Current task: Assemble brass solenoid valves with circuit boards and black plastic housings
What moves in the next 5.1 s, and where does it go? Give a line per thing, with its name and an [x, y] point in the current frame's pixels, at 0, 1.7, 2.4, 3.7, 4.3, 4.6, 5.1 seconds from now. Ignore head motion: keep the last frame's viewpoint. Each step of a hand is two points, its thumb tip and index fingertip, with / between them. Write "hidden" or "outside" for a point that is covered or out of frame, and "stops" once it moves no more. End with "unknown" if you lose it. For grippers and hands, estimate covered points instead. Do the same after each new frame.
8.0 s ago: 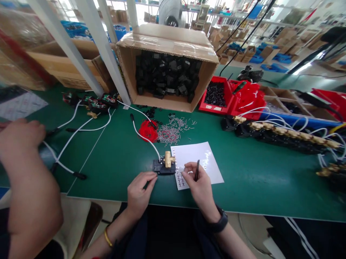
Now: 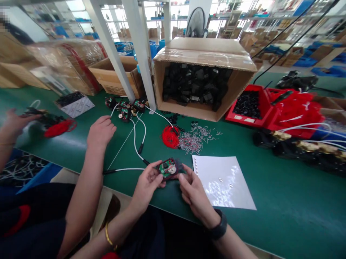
brass valve assembly with circuit board and white cable: [169, 169] [175, 173] [177, 171] [188, 193] [186, 174] stops
metal tweezers: hidden [190, 171] hidden [231, 196] [224, 184] [218, 182] [217, 182]
left hand: [164, 174]/[162, 163] [179, 184]/[176, 162] [181, 183]/[177, 162] [192, 208]/[196, 180] [191, 187]/[183, 164] stops
right hand: [180, 173]/[180, 163] [183, 181]/[179, 164] unknown

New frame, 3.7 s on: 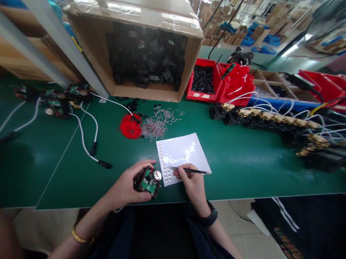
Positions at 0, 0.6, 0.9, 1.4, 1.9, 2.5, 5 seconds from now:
brass valve assembly with circuit board and white cable: [149, 183] [147, 164] [147, 164] [148, 164] [147, 163] [147, 161] hidden
metal tweezers: [190, 170] [180, 165] [174, 165] [173, 164] [173, 164] [172, 162] [156, 70]
left hand: [152, 197]/[157, 167] [153, 175]/[143, 154] [153, 175]/[143, 152] [154, 175]/[142, 152] [154, 174]/[143, 152] [153, 171]/[140, 148] unknown
right hand: [179, 167]/[179, 170] [175, 164]/[176, 165] [163, 163]/[165, 163] [162, 163]/[165, 163] [161, 163]/[164, 162] [161, 161]/[163, 160] [150, 74]/[153, 81]

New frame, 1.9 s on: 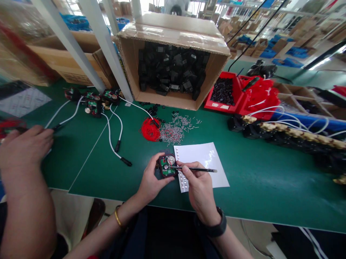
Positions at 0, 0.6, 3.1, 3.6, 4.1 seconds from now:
metal tweezers: [195, 169] [194, 167] [181, 81] [208, 113] [243, 156]
black plastic housing cover: hidden hidden [175, 83] [239, 163] [238, 165]
right hand: [184, 166]/[185, 166] [183, 165]/[184, 164] [176, 84]/[177, 90] [243, 168]/[242, 161] [237, 160]/[228, 153]

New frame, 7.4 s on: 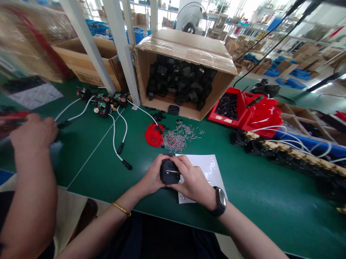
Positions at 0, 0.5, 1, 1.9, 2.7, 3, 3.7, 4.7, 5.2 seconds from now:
brass valve assembly with circuit board and white cable: [168, 173] [171, 170] [169, 166] [168, 166] [167, 166] [168, 167] [174, 171] [171, 165] [173, 167]
metal tweezers: [173, 172] [186, 177] [200, 182] [197, 180] [195, 173] [224, 166] [193, 161] [185, 171] [186, 172]
black plastic housing cover: [170, 172] [192, 166] [195, 164] [195, 164] [195, 164] [195, 164] [192, 167] [173, 168] [174, 167]
left hand: [174, 184]/[171, 160] [175, 180]/[171, 159] [176, 177]/[168, 156] [174, 177]/[167, 156] [175, 177]/[167, 156] [175, 177]/[167, 156] [178, 181]/[174, 159] [169, 158]/[172, 152] [169, 154]/[174, 155]
right hand: [169, 182]/[168, 159] [193, 170]/[195, 160] [183, 176]/[184, 175] [178, 173]/[178, 176] [177, 170]/[178, 172] [214, 159]/[209, 161] [198, 164]/[189, 158] [170, 176]/[172, 169] [172, 173]/[173, 168]

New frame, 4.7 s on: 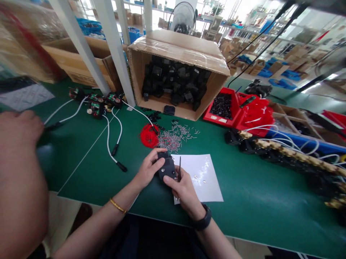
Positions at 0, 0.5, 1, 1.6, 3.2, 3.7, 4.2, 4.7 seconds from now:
brass valve assembly with circuit board and white cable: [165, 166] [167, 168] [166, 161] [164, 156] [167, 167] [166, 167] [165, 166] [168, 164]
metal tweezers: [180, 171] [180, 172] [178, 164] [178, 160] hidden hidden hidden [194, 169]
black plastic housing cover: [168, 169] [168, 167] [167, 160] [165, 153] [170, 166] [184, 162] [199, 159] [199, 159]
left hand: [164, 159]/[167, 153] [163, 155]/[168, 156] [166, 150]/[170, 149] [161, 144]/[168, 144] [174, 177]/[171, 152] outside [171, 179]/[166, 155] [175, 176]/[169, 154]
right hand: [164, 177]/[167, 170] [166, 174]/[168, 169] [165, 166]/[168, 161] [167, 160]/[168, 156] [169, 176]/[173, 153] unknown

